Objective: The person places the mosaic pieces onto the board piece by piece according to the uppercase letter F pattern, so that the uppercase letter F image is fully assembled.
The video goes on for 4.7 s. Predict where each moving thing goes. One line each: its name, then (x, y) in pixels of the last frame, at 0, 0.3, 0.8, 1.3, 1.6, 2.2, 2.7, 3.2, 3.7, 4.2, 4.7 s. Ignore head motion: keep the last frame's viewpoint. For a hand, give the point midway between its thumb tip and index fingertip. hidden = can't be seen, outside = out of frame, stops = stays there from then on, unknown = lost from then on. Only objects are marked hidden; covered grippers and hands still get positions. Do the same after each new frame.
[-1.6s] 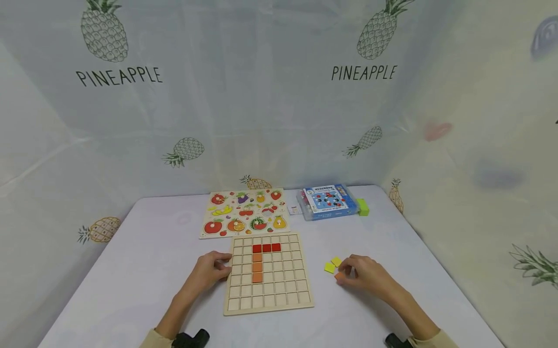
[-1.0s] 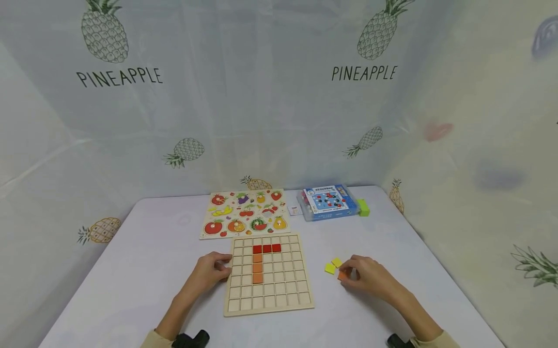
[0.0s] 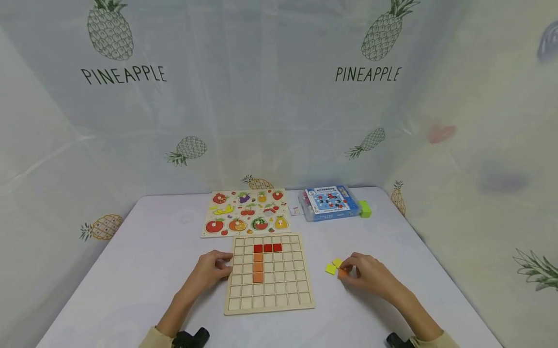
orange square tile: (342, 274) (337, 271) (305, 274) (273, 280) (262, 286) (258, 289) stops
right hand: (345, 280) (340, 276) (306, 278) (273, 286) (261, 290) (255, 294) (256, 294) (271, 287) (307, 274) (336, 269) (341, 270)

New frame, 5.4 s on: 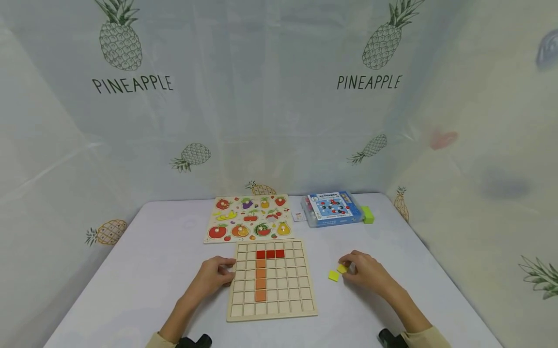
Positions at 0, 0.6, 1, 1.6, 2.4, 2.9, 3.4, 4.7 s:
yellow square tile: (342, 269) (342, 268) (333, 262) (303, 265) (273, 271) stops
right hand: (346, 274) (347, 274) (337, 268) (304, 271) (274, 275) (272, 276) (273, 277) (335, 282)

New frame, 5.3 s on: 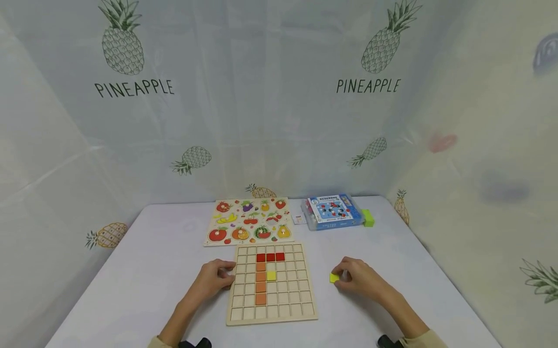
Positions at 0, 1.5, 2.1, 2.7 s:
yellow square tile: (334, 277) (291, 276) (281, 273) (281, 273)
right hand: (336, 284) (293, 281) (283, 279) (282, 279)

